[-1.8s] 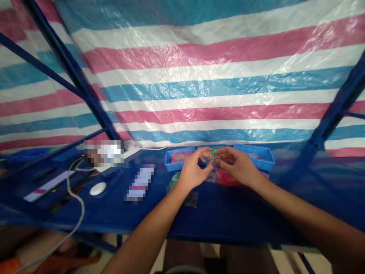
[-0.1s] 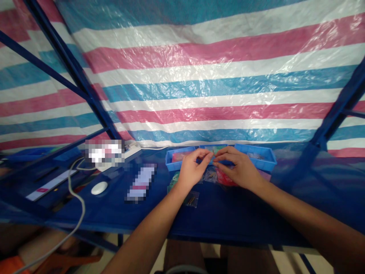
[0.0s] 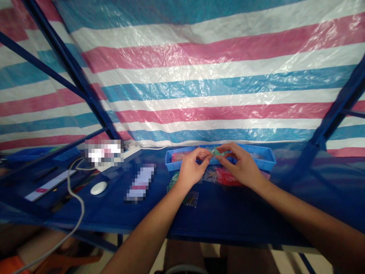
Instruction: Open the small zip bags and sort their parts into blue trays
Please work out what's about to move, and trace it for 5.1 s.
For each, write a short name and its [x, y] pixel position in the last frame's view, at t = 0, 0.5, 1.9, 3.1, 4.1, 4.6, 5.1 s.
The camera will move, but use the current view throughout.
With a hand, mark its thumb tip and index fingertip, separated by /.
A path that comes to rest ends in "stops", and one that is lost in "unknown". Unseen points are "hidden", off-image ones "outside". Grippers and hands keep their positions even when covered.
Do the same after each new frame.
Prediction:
small clear zip bag of parts: [214, 155] [249, 145] hidden hidden hidden hidden hidden
small clear zip bag of parts: [210, 177] [210, 177] [215, 161] [217, 165] [216, 158] [215, 161] [248, 153]
left hand: [212, 157]/[211, 156] [211, 161]/[215, 160] [216, 160]/[215, 152] [216, 171]/[217, 159] [212, 156]/[219, 153] [217, 161]/[211, 159] [213, 161]/[213, 156]
right hand: [218, 158]/[216, 151] [241, 144]/[238, 143] [218, 157]/[219, 156] [220, 170]/[219, 162] [221, 157]/[219, 157] [217, 160]/[215, 157] [243, 149]/[246, 149]

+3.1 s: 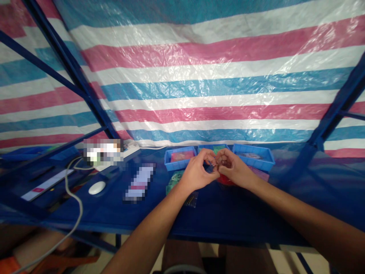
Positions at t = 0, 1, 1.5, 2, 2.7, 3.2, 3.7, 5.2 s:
small clear zip bag of parts: [216, 165] [215, 158] [215, 161] [247, 153] hidden hidden hidden hidden
small clear zip bag of parts: hidden hidden hidden hidden hidden [208, 167] [212, 160] [213, 162]
left hand: [215, 171]/[216, 159] [211, 156]/[218, 153] [216, 161]/[211, 158] [212, 161]/[212, 156] [202, 155]/[201, 157] [207, 156]/[207, 158] [212, 160]/[211, 157] [213, 169]/[220, 158]
right hand: [219, 169]/[218, 161] [220, 157]/[218, 157] [216, 160]/[214, 157] [242, 149]/[244, 149] unknown

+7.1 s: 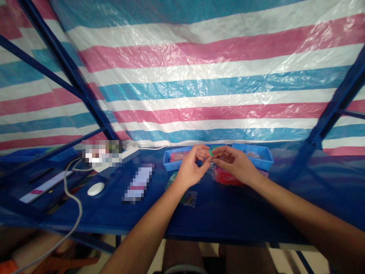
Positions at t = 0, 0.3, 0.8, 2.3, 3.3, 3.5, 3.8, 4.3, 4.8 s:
left hand: [213, 159]/[209, 150] [214, 161]/[211, 153] [212, 160]/[209, 153] [213, 163]/[210, 157] [206, 158]/[210, 155] stops
right hand: [213, 162]/[214, 155] [213, 161]/[214, 156] [214, 159]/[215, 154] [214, 160]/[212, 152] [205, 185]/[200, 175] [207, 179]/[202, 180] [208, 177]/[203, 178] [208, 178]/[205, 177] [203, 182]/[198, 183]

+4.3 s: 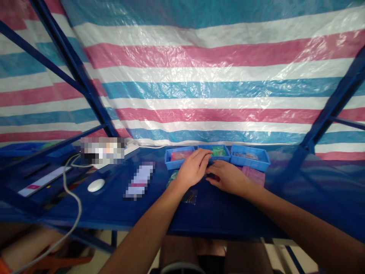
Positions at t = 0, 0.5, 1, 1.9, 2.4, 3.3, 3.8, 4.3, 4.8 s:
small clear zip bag of parts: hidden hidden [211, 161] [211, 160] [213, 161] [226, 148] hidden hidden hidden
right hand: [209, 177]/[206, 175] [203, 181]/[199, 181] [214, 163]/[211, 161] [214, 161]/[214, 157] [215, 159]/[215, 155] [228, 149]/[227, 145] [221, 160]/[219, 157] [200, 193]/[194, 187] [208, 175]/[205, 176]

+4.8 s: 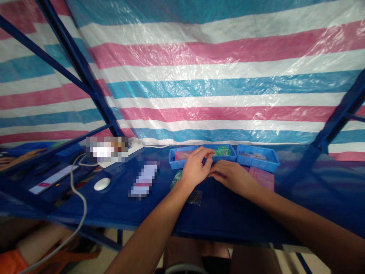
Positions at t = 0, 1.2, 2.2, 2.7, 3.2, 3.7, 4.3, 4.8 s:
small clear zip bag of metal parts: [210, 174] [219, 161] [218, 162] [216, 164] [217, 167] hidden hidden hidden
small clear zip bag of parts: hidden hidden [212, 176] [212, 176] [212, 176] [212, 176] [209, 175] [220, 161]
left hand: [212, 156]/[216, 154] [220, 167]/[221, 153] [219, 158]/[215, 146] [216, 156]/[215, 155] [217, 161]/[218, 152] [214, 156]/[215, 151] [213, 154]/[214, 150] [219, 162]/[221, 155]
right hand: [214, 175]/[211, 176] [222, 163]/[219, 155] [222, 158]/[222, 155] [220, 162]/[218, 160] [235, 152]/[230, 150] [217, 173]/[213, 169] [209, 179]/[207, 180] [222, 158]/[220, 156]

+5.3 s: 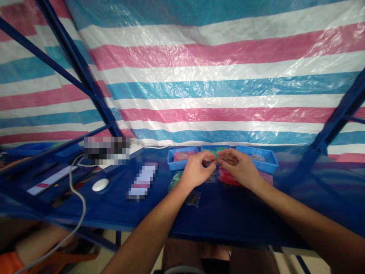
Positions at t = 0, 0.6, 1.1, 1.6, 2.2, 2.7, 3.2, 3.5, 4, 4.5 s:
small clear zip bag of dark pins: [193, 199] [193, 199] [193, 199] [193, 199] [193, 199] [193, 199] [209, 173] [217, 160] stops
left hand: [216, 163]/[217, 161] [214, 158]/[220, 159] [212, 164]/[215, 163] [213, 161]/[216, 159] [214, 158]/[217, 156] [215, 164]/[218, 158] [210, 155]/[216, 155] [220, 163]/[219, 152] [218, 161]/[215, 146] [218, 168]/[219, 151]
right hand: [218, 162]/[219, 157] [220, 162]/[218, 162] [221, 160]/[218, 151] [237, 150]/[234, 149] [218, 169]/[215, 166] [198, 205]/[189, 191] [206, 184]/[203, 184] [222, 157]/[217, 158] [219, 160]/[217, 156] [220, 164]/[216, 157]

